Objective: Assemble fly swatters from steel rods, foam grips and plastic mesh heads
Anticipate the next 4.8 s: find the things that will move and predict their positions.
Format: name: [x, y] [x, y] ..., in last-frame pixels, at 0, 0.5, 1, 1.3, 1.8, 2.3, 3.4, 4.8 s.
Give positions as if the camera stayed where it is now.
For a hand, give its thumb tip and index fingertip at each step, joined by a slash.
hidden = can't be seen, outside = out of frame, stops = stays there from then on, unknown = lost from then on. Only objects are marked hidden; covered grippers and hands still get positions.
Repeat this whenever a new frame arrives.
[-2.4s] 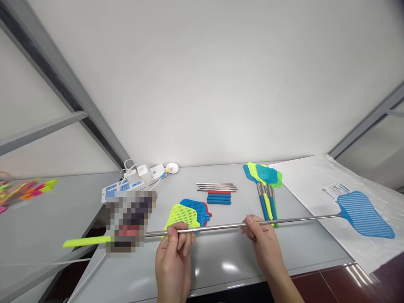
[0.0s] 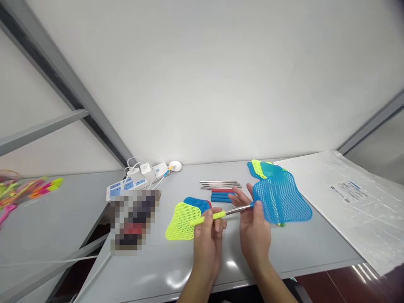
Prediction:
blue mesh swatter head: [282, 199] [397, 192] [273, 168] [268, 168] [271, 171] [271, 171] [267, 167] hidden
telescopic rod with lime grip: [223, 214] [317, 222] [285, 206] [275, 204] [277, 191] [277, 191] [278, 201] [255, 210]
telescopic steel rod: hidden hidden hidden hidden hidden [223, 184] [288, 186] [276, 214]
left hand: [209, 211]/[219, 211] [225, 226]/[228, 225] [220, 225]/[224, 233] [222, 227]/[227, 236] [214, 235]/[220, 239] [179, 240]/[185, 239] [245, 238]/[252, 237] unknown
right hand: [255, 202]/[246, 188] [327, 204]/[319, 216] [277, 179]/[278, 183] [266, 180]/[270, 177] [240, 175]/[239, 177] [216, 183]/[215, 178] [267, 180]/[272, 181] [254, 217]/[257, 224]

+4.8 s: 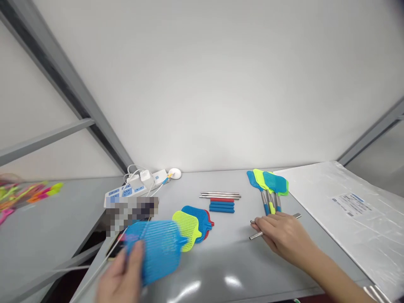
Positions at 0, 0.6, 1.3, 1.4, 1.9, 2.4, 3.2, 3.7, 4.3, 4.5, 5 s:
telescopic rod with lime grip: [254, 222] [234, 241] [211, 237] [209, 235] [202, 243] [203, 241] [203, 254] [248, 302] hidden hidden outside
lime mesh swatter head: [187, 228] [187, 228] [183, 239] [182, 239] [172, 241] [167, 244] [165, 255] [166, 286] outside outside outside
telescopic steel rod: [275, 226] [256, 243] [230, 236] [229, 233] [223, 236] [226, 235] [234, 245] [248, 275] outside outside outside
right hand: [253, 229]/[257, 237] [238, 244]/[240, 248] [227, 236]/[218, 239] [225, 234]/[216, 237] [217, 238]/[208, 240] [222, 236]/[211, 238] [228, 246]/[211, 242] [237, 277]/[217, 266] outside outside outside

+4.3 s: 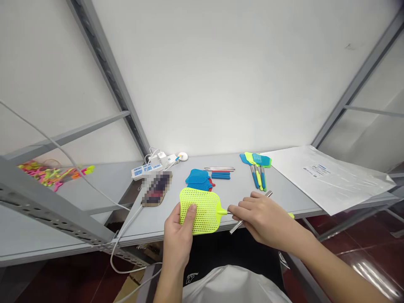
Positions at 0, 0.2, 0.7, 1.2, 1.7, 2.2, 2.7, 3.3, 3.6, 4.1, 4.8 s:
telescopic rod with lime grip: [258, 214] [262, 217] [246, 219] [240, 213] [264, 175] [261, 174] [243, 162] stops
lime mesh swatter head: [200, 210] [202, 212] [193, 205] [195, 198] [250, 154] [260, 156] stops
telescopic steel rod: [251, 212] [252, 215] [238, 221] [233, 216] [264, 172] [261, 165] [241, 154] [218, 173] [223, 177] [212, 186] [187, 164]
left hand: [195, 205]/[194, 196] [200, 206]/[198, 196] [182, 199]/[183, 196] [210, 198]/[211, 193] [245, 169]/[248, 172] [236, 148]/[235, 157] [227, 186]/[228, 186] [218, 175]/[219, 183] [224, 178]/[221, 190] [213, 174]/[215, 188] [181, 158]/[192, 165]
right hand: [242, 216]/[232, 217] [240, 217]/[235, 219] [240, 217]/[241, 221] [238, 214]/[238, 221] [261, 170]/[263, 181] [260, 165]/[262, 172] [235, 152]/[238, 162] [223, 161]/[221, 163] [224, 165]/[224, 168] [218, 178]/[220, 177] [211, 178]/[209, 178]

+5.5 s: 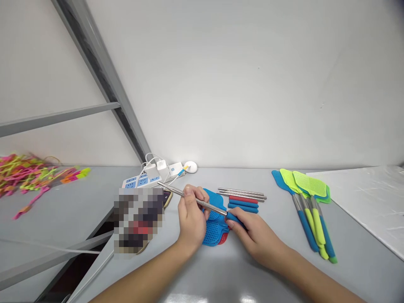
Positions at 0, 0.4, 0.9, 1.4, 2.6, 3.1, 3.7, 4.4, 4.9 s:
blue mesh swatter head: [214, 200] [214, 200] [214, 200] [214, 200] [210, 205] [209, 203] [203, 202] [206, 200] [201, 194]
telescopic steel rod: [193, 199] [196, 199] [205, 210] [213, 212] [247, 214] [246, 213] [238, 210] [239, 207] [235, 207]
blue foam grip: [237, 221] [238, 225] [234, 230] [234, 228] [265, 217] [260, 216] [254, 217] [252, 212] [251, 215]
left hand: [188, 187]/[201, 200] [192, 184]/[201, 201] [215, 205]/[230, 207] [200, 195]/[215, 211] [219, 220]/[213, 189] [215, 211]/[211, 191] [198, 184]/[193, 177] [210, 216]/[215, 193] [205, 198]/[214, 199]
right hand: [228, 222]/[228, 229] [228, 224]/[225, 233] [225, 231]/[226, 241] [226, 229]/[232, 241] [258, 216]/[249, 215] [255, 215]/[245, 214] [249, 213]/[238, 208] [249, 211]/[239, 204] [244, 212]/[234, 204]

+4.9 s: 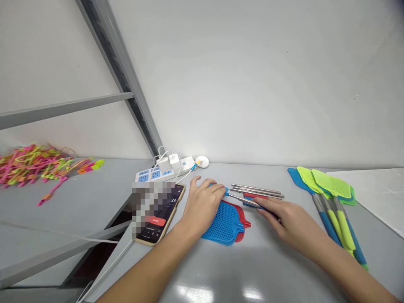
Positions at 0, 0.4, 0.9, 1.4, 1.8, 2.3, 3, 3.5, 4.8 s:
blue mesh swatter head: [216, 189] [210, 179] [212, 181] [213, 187] [218, 159] [211, 170] [220, 174] [225, 206] outside
telescopic steel rod: [252, 204] [255, 207] [256, 203] [259, 205] [268, 196] [264, 204] [268, 224] [272, 239] outside
blue foam grip: [270, 213] [271, 216] [270, 214] [272, 216] [283, 212] [276, 217] [295, 251] hidden outside
left hand: [221, 193]/[229, 194] [224, 193]/[232, 193] [224, 192]/[235, 191] [232, 194]/[242, 194] [235, 193]/[241, 202] [232, 176]/[246, 175] [242, 190]/[257, 197] [265, 225]/[279, 222] outside
right hand: [262, 210]/[251, 201] [262, 213]/[252, 208] [266, 209]/[258, 199] [265, 210]/[261, 205] [271, 202]/[263, 192] [264, 208]/[257, 199] [264, 215]/[265, 239] [267, 238]/[264, 253] outside

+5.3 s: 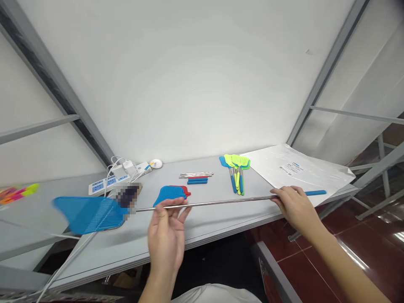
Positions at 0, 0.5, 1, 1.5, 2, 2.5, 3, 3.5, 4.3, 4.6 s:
blue mesh swatter head: [90, 214] [58, 194] [100, 170] [100, 150] [110, 154] [102, 157] [169, 173] [222, 147] [229, 155] [228, 156]
telescopic steel rod: [221, 202] [213, 203] [215, 191] [181, 177] [190, 177] [185, 177] [197, 184] [233, 169] stops
blue foam grip: [311, 194] [315, 209] [313, 202] [261, 189] [248, 183] [239, 187] [205, 190] [238, 177] [234, 176] [234, 176]
left hand: [159, 204]/[171, 203] [140, 192]/[150, 196] [147, 178]/[157, 180] [152, 172]/[161, 172] [175, 168]/[183, 173] [102, 165]/[122, 159] [178, 168]/[188, 166] [204, 177]/[206, 175] [199, 189]/[205, 187] [200, 188]/[206, 187]
right hand: [273, 197]/[271, 194] [259, 207]/[260, 208] [274, 198]/[276, 198] [255, 188]/[262, 191] [242, 184]/[249, 187] [235, 189]/[240, 193] [201, 190]/[205, 197] [232, 175]/[233, 177] [232, 173]/[235, 171] [232, 171]/[234, 173]

